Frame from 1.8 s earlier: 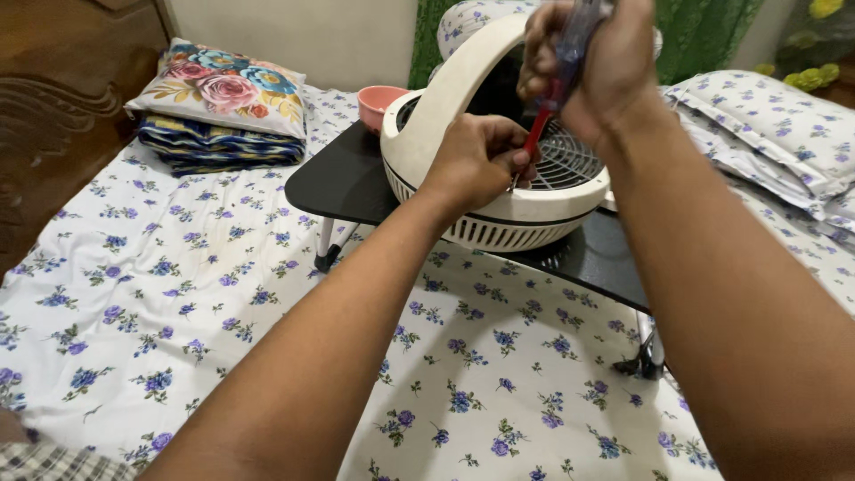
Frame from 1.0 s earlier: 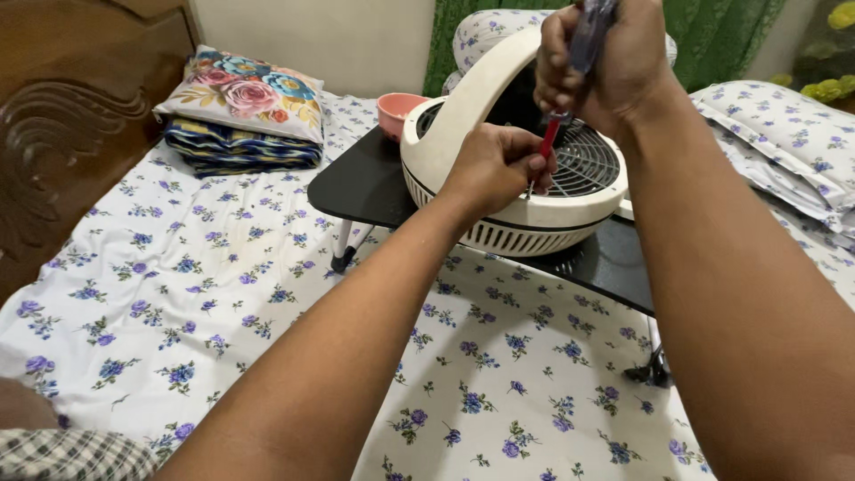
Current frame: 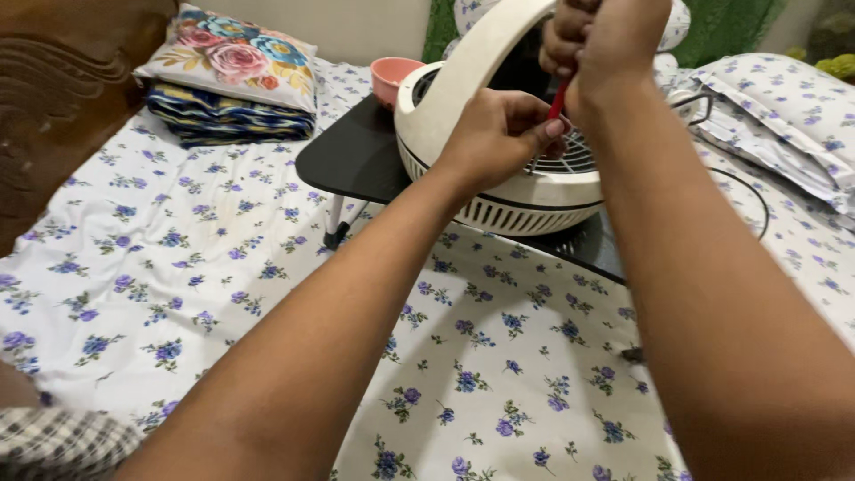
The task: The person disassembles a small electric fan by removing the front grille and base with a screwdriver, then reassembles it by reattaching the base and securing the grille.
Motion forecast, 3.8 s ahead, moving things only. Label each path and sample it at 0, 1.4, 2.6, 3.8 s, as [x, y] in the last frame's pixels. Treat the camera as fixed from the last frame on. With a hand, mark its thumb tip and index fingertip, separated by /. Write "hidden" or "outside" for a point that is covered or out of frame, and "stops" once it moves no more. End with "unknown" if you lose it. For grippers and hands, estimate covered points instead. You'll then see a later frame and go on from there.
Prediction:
red screwdriver with clear handle: [561, 87] [564, 86] [577, 96] [569, 82]
right hand: outside/[605, 18] outside/[612, 24] outside/[617, 24] outside/[622, 25]

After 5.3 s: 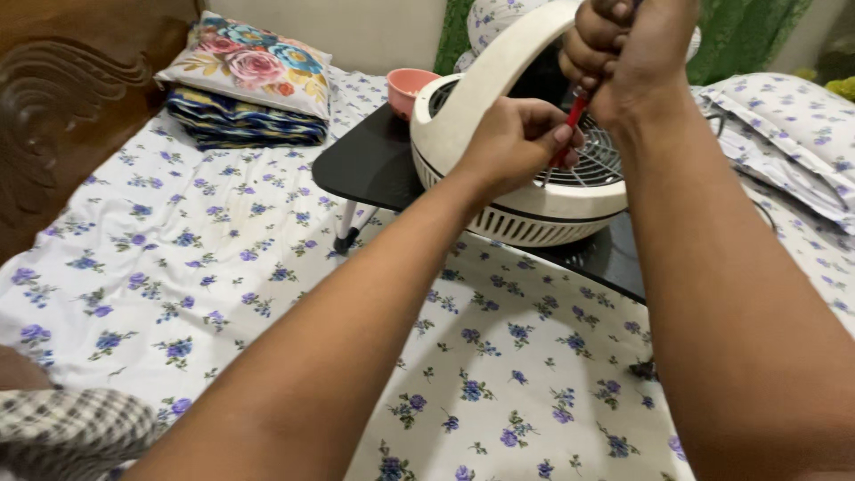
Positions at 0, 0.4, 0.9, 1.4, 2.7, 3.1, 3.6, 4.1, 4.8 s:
red screwdriver with clear handle: [584, 91] [579, 87] [572, 103] [581, 90] [586, 88] [575, 83] [578, 87] [576, 108] [569, 77]
left hand: [574, 127]/[580, 136] [580, 134]/[571, 133] [568, 136]/[571, 135] [566, 131]/[575, 139] [570, 130]/[579, 136] [563, 130]/[570, 143] [572, 127]/[577, 141] [572, 129]/[580, 136] [558, 123]/[562, 138]
right hand: outside/[631, 24] outside/[609, 1] outside/[632, 11] outside/[636, 30] outside/[627, 7] outside/[643, 2] outside outside outside

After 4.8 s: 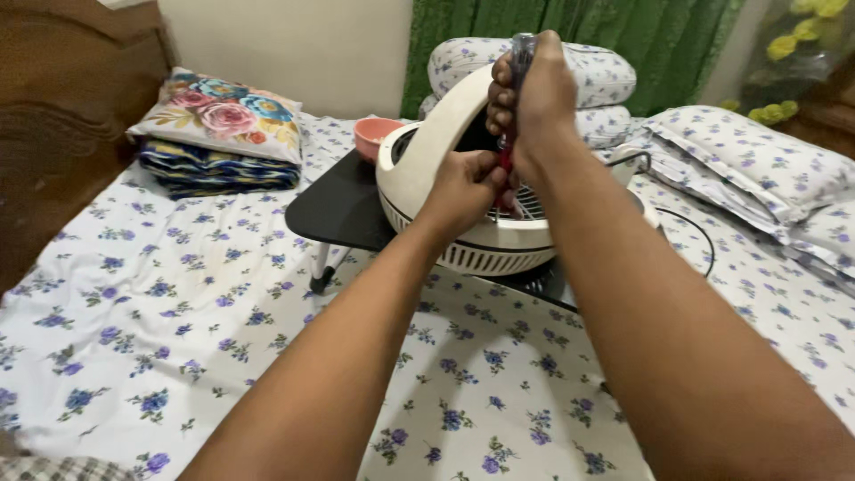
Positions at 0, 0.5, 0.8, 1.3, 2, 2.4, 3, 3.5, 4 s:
red screwdriver with clear handle: [510, 134] [534, 131] [518, 141] [537, 142] [524, 148] [516, 144] [525, 157] [510, 146] [505, 141]
left hand: [507, 171]/[512, 183] [517, 175]/[526, 179] [511, 176]/[516, 193] [527, 179]/[526, 180] [522, 177]/[526, 175] [517, 179]/[521, 189] [517, 175]/[517, 175] [508, 173]/[518, 176] [508, 173]/[522, 182]
right hand: [547, 27]/[510, 75] [582, 67]/[542, 106] [558, 43]/[521, 83] [613, 33]/[567, 79] [583, 21]/[545, 84] [547, 40]/[530, 96] [609, 47]/[552, 93] [538, 35]/[538, 102] [536, 25]/[528, 87]

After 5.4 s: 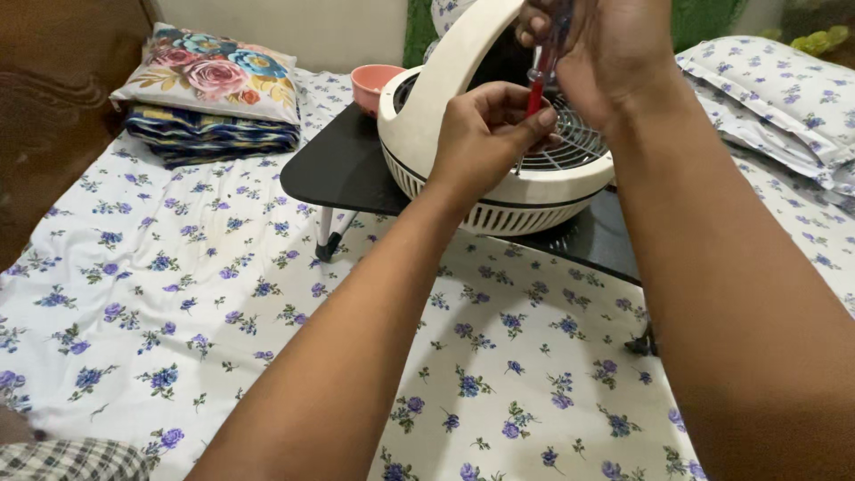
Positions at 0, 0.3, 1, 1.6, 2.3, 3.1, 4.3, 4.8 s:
red screwdriver with clear handle: [540, 77] [537, 76] [545, 79] [538, 73] [543, 81] [797, 32] outside [838, 53]
left hand: [551, 114]/[545, 107] [536, 111]/[543, 112] [534, 113]/[550, 121] [539, 111]/[545, 114] [535, 110]/[548, 111] [461, 110]/[438, 66] [438, 119]/[417, 68] [437, 107]/[417, 50]
right hand: outside outside outside/[607, 6] outside outside outside outside outside

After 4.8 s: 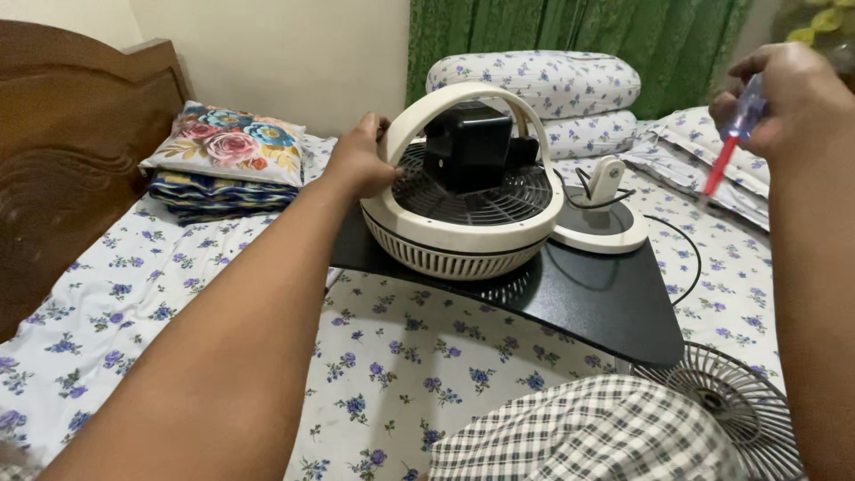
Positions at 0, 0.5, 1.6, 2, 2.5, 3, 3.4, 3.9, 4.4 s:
red screwdriver with clear handle: [735, 134] [694, 234] [787, 294] [776, 303] [764, 350] [790, 335] outside outside hidden
white fan body with black motor: [462, 184] [467, 174] [452, 153] stops
round white and grey fan base: [596, 220] [596, 220] [637, 228] [640, 211] [630, 232] [645, 225] [677, 230] [697, 227] [735, 208]
black power cord: [696, 251] [679, 229] [737, 230] [730, 223] [732, 274] [754, 247] [820, 211] [834, 136] hidden
left hand: [402, 172]/[386, 127] [398, 176]/[383, 126] [465, 140]/[447, 69] [656, 184]/[638, 196] [651, 157]/[675, 138] [642, 206]/[655, 187] [674, 182]/[673, 184] [663, 201]/[669, 194] [666, 197]/[676, 191]
right hand: [738, 64]/[739, 74] [655, 207]/[648, 180] [746, 230]/[745, 240] [737, 232]/[740, 238] [742, 282]/[742, 281] [770, 263]/[766, 268] [844, 224]/[848, 229] outside unknown

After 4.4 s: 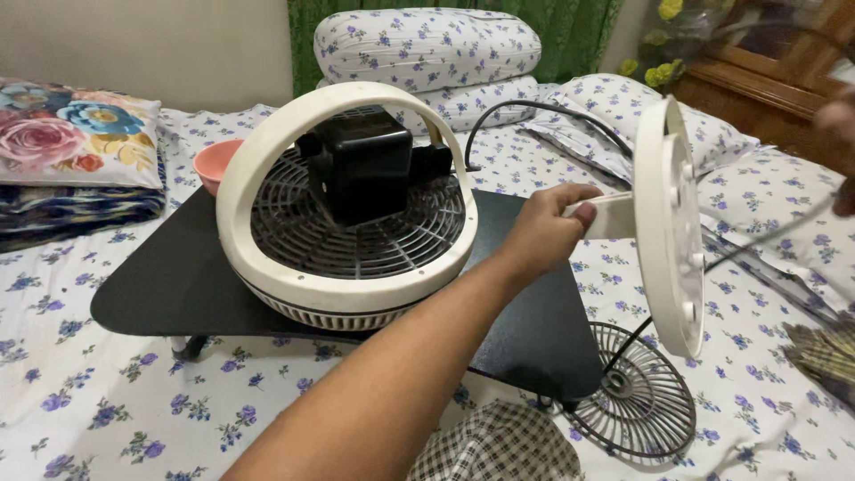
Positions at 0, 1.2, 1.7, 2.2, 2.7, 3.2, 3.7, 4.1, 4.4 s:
red screwdriver with clear handle: hidden [835, 213] [677, 252] [663, 217] [708, 271] [641, 341] [676, 306] [679, 318] [683, 318]
round white and grey fan base: [663, 224] [609, 252] [548, 224] [547, 234] [539, 252] [548, 252] [595, 225] [599, 232] [601, 227]
black power cord: hidden [813, 135] [682, 140] [682, 127] [709, 191] [756, 187] stops
left hand: [591, 208]/[598, 197] [581, 179]/[562, 191] [536, 147]/[511, 157] [529, 155]/[506, 162] [538, 194]/[514, 193] [493, 127]/[481, 107] [416, 91]/[393, 109] [542, 159]/[513, 112] [581, 217]/[566, 180]

